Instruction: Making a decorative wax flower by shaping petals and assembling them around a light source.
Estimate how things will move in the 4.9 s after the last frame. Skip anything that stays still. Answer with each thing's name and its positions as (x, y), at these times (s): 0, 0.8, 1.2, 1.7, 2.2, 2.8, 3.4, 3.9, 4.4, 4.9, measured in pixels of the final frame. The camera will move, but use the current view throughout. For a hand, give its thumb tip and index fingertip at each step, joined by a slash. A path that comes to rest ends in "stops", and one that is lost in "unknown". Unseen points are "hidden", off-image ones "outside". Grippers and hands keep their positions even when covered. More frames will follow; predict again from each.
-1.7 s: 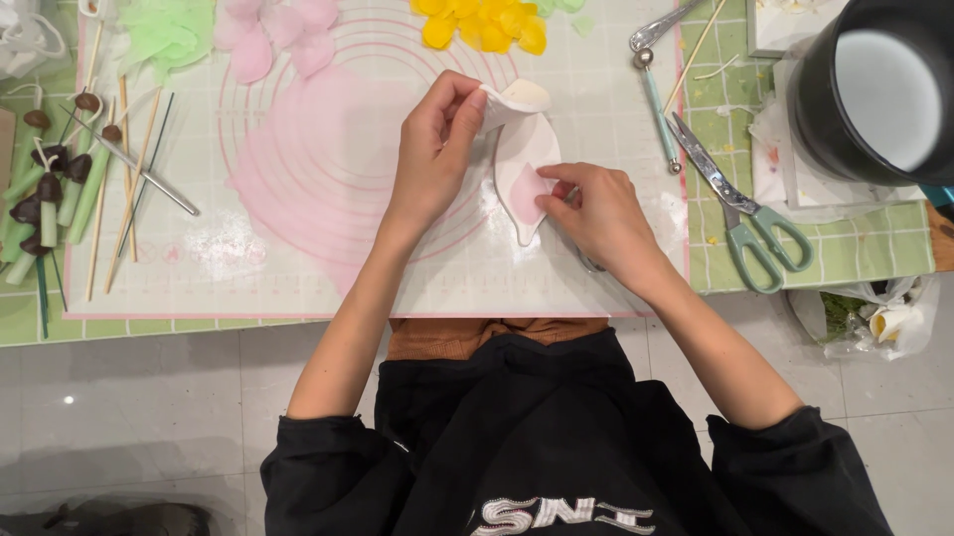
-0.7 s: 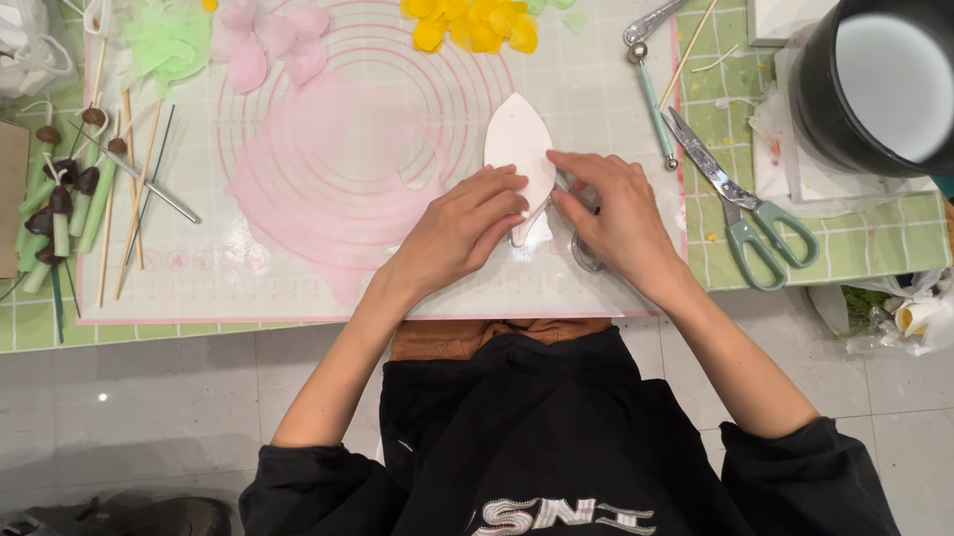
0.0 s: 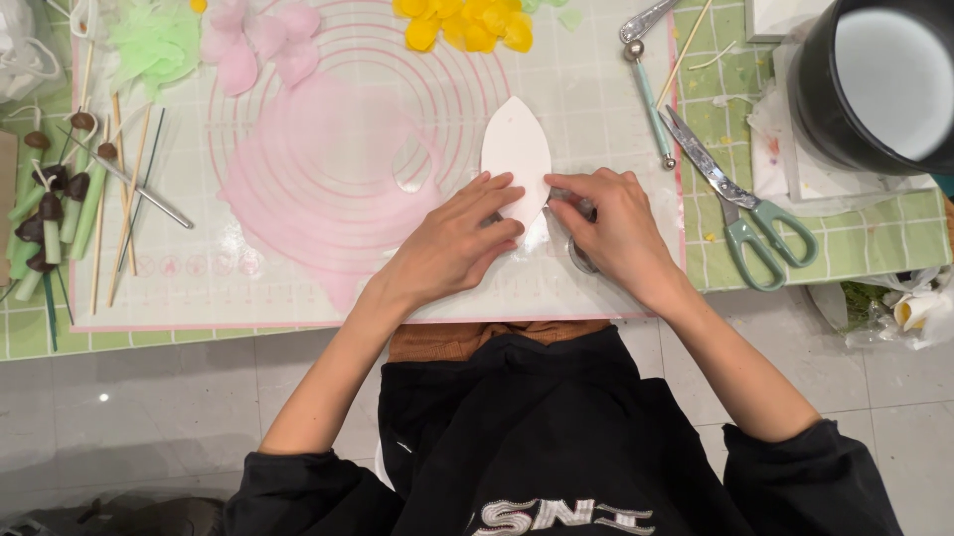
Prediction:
left hand: (513, 247)/(514, 235) (501, 254)/(499, 246) (517, 254)/(515, 234) (503, 235)/(519, 213) (503, 240)/(515, 212) (499, 232)/(501, 218) (504, 241)/(501, 204) (492, 212)/(498, 206) (502, 220)/(499, 193) (489, 206)/(494, 193)
right hand: (553, 211)/(548, 183) (548, 248)/(531, 233) (534, 250)/(531, 230) (530, 242)/(531, 224) (533, 231)/(531, 218) (526, 238)/(526, 211) (537, 219)/(534, 201) (533, 232)/(527, 194) (540, 211)/(529, 191) (540, 208)/(528, 188)

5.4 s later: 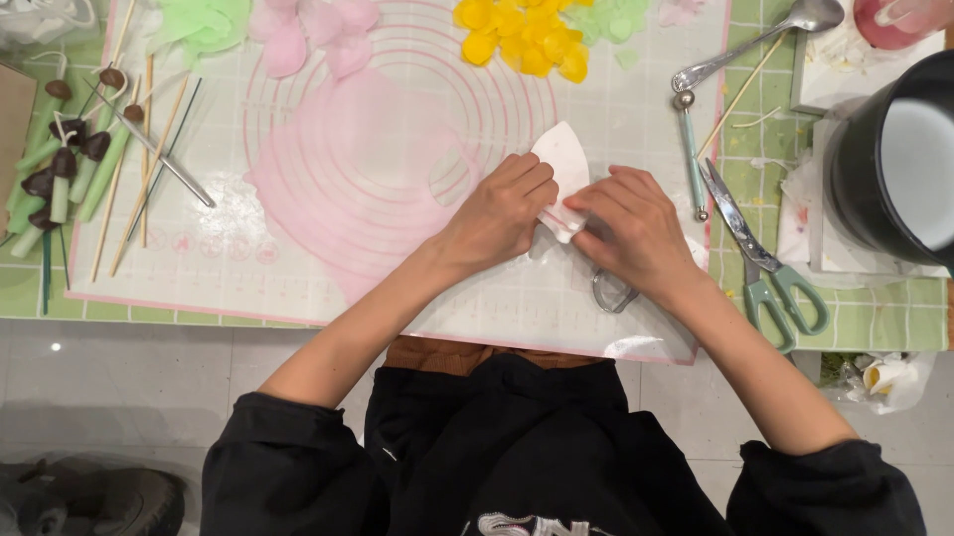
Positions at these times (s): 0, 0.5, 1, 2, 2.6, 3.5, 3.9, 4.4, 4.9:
white leaf-shaped veiner mold, top half: (563, 176) (561, 169) (565, 168) (571, 165) (571, 171) (587, 220) (596, 226) (575, 182) (629, 220)
white leaf-shaped veiner mold, bottom half: (559, 232) (559, 219) (567, 217) (571, 215) (586, 235) hidden hidden (589, 317) (589, 317)
left hand: (530, 211)/(542, 207) (534, 223)/(546, 191) (529, 205)/(548, 189) (545, 210)/(550, 194) (554, 216)/(569, 197) (549, 231)/(577, 214) (547, 232)/(562, 221) (519, 167)/(521, 137) (588, 228)/(601, 190)
right hand: (582, 229)/(574, 201) (583, 220)/(571, 192) (584, 216)/(569, 190) (592, 208)/(569, 187) (579, 228)/(580, 189) (570, 261)/(544, 245) (567, 268)/(552, 242) (561, 288)/(536, 268) (601, 232)/(589, 199)

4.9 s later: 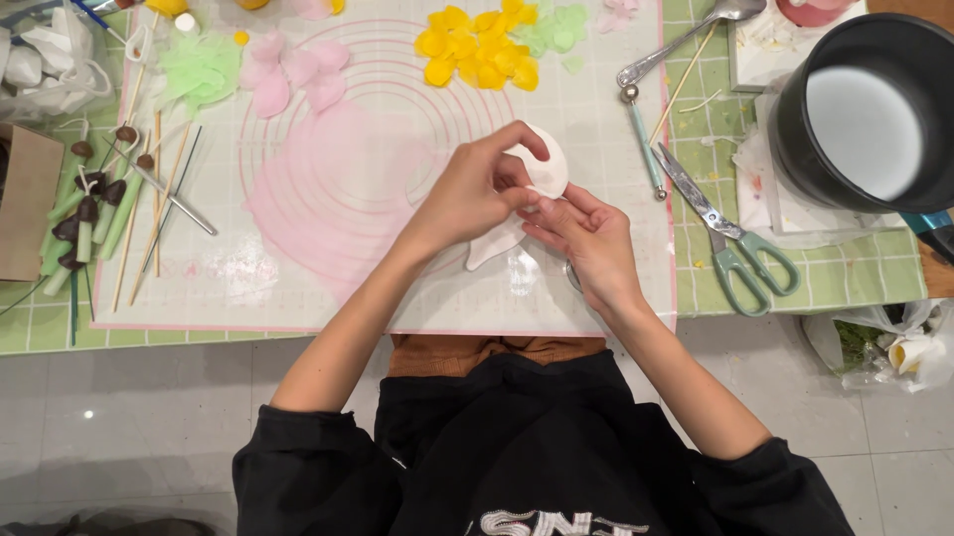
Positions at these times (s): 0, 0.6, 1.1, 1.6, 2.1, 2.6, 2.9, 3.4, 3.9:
white leaf-shaped veiner mold, top half: (543, 165) (548, 160) (540, 153) (556, 140) (538, 130) (547, 179) stops
pink wax petal: hidden hidden hidden (561, 178) (550, 175) (610, 192) (588, 183) (667, 200) (720, 209)
left hand: (533, 197)/(537, 161) (545, 192)/(556, 153) (576, 211)/(583, 161) (547, 158)/(555, 116) (530, 148)/(529, 105) (587, 193)/(593, 181) (576, 172)/(575, 171) (645, 157)/(654, 147) (663, 156)/(635, 154)
right hand: (547, 201)/(538, 179) (562, 199)/(549, 178) (575, 199)/(583, 174) (578, 196)/(573, 172) (572, 183)/(560, 189) (624, 213)/(609, 204) (623, 210)/(612, 189) (724, 170)/(661, 130) (775, 181)/(745, 135)

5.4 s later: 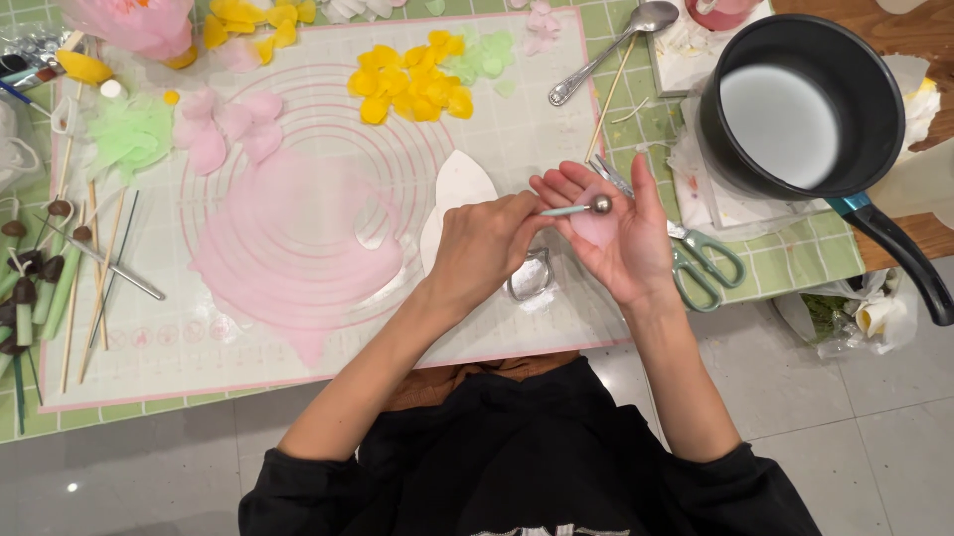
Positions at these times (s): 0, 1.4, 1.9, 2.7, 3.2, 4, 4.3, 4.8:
teal-handled metal ball tool: (555, 213) (529, 219) (541, 246) (547, 223) (549, 232) (531, 222) (531, 232) (548, 245)
left hand: (547, 222)/(532, 216) (521, 228)/(508, 226) (527, 251)/(522, 256) (538, 238)/(530, 237) (542, 242)/(531, 236) (522, 231)/(510, 230) (525, 247)/(515, 242) (536, 258)/(532, 251)
right hand: (645, 156)/(561, 167) (627, 159)/(558, 179) (632, 153)/(570, 164) (646, 156)/(556, 169) (653, 159)/(548, 174) (646, 162)/(549, 180) (656, 160)/(560, 174) (665, 161)/(568, 171)

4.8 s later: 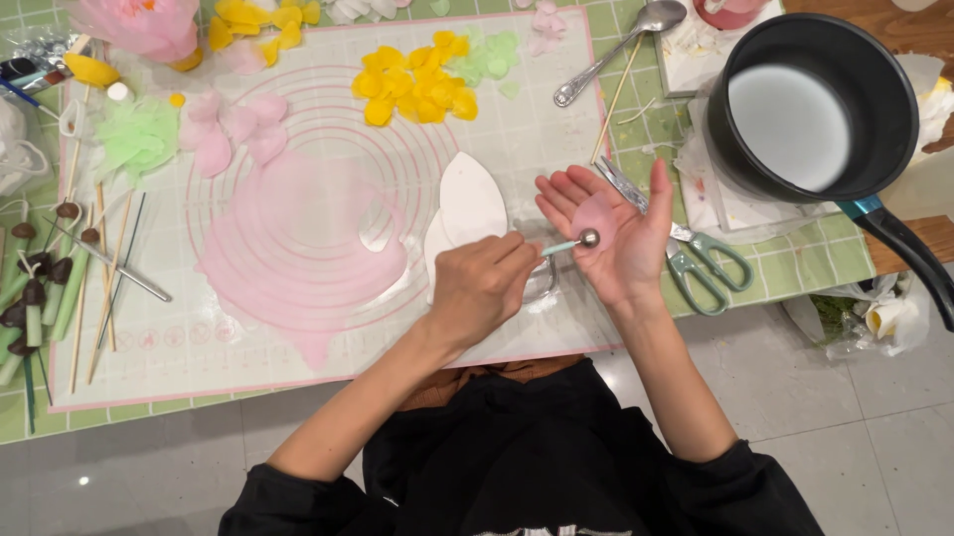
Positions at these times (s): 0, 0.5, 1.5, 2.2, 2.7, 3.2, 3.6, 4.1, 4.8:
pink wax petal: (593, 223) (610, 221) (585, 203) (529, 231) (516, 234) (502, 243) (509, 197) (490, 210) (303, 111)
teal-handled metal ball tool: (549, 250) (564, 228) hidden (538, 221) (538, 221) (538, 221) (538, 221) (538, 221) (548, 198)
left hand: (537, 261)/(533, 254) (550, 237)/(542, 228) (580, 188)/(560, 182) (509, 208)/(521, 193) (498, 198)/(509, 197) (485, 202)/(491, 209) (488, 205)/(490, 191) (478, 206)/(471, 204) (422, 198)/(408, 170)
right hand: (669, 163)/(570, 173) (685, 169)/(595, 168) (671, 137)/(580, 113) (546, 221)/(520, 217) (536, 226)/(510, 220) (527, 225)/(499, 219) (530, 197)/(509, 186) (517, 202)/(502, 193) (561, 205)/(548, 193)

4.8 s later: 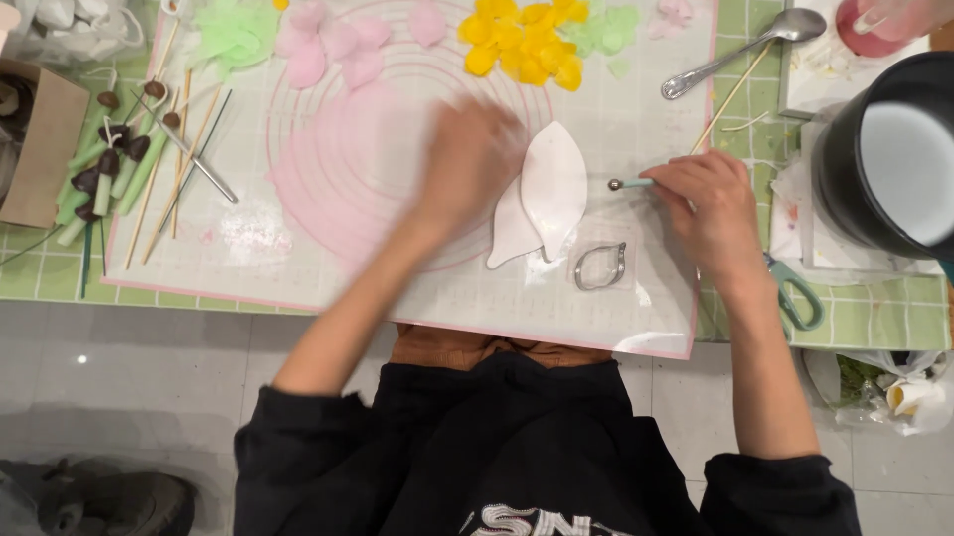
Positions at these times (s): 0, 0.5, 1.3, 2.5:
teal-handled metal ball tool: (656, 182) (638, 197) (631, 188) (631, 188)
metal petal-shaped cutter: (599, 266) (531, 275) (421, 205) (431, 200)
left hand: (514, 152)/(509, 120) (554, 283)/(553, 228) (445, 229)/(399, 180) (449, 234)/(420, 190)
right hand: (658, 193)/(648, 178) (664, 193)/(638, 182) (448, 224)/(421, 167) (458, 223)/(428, 180)

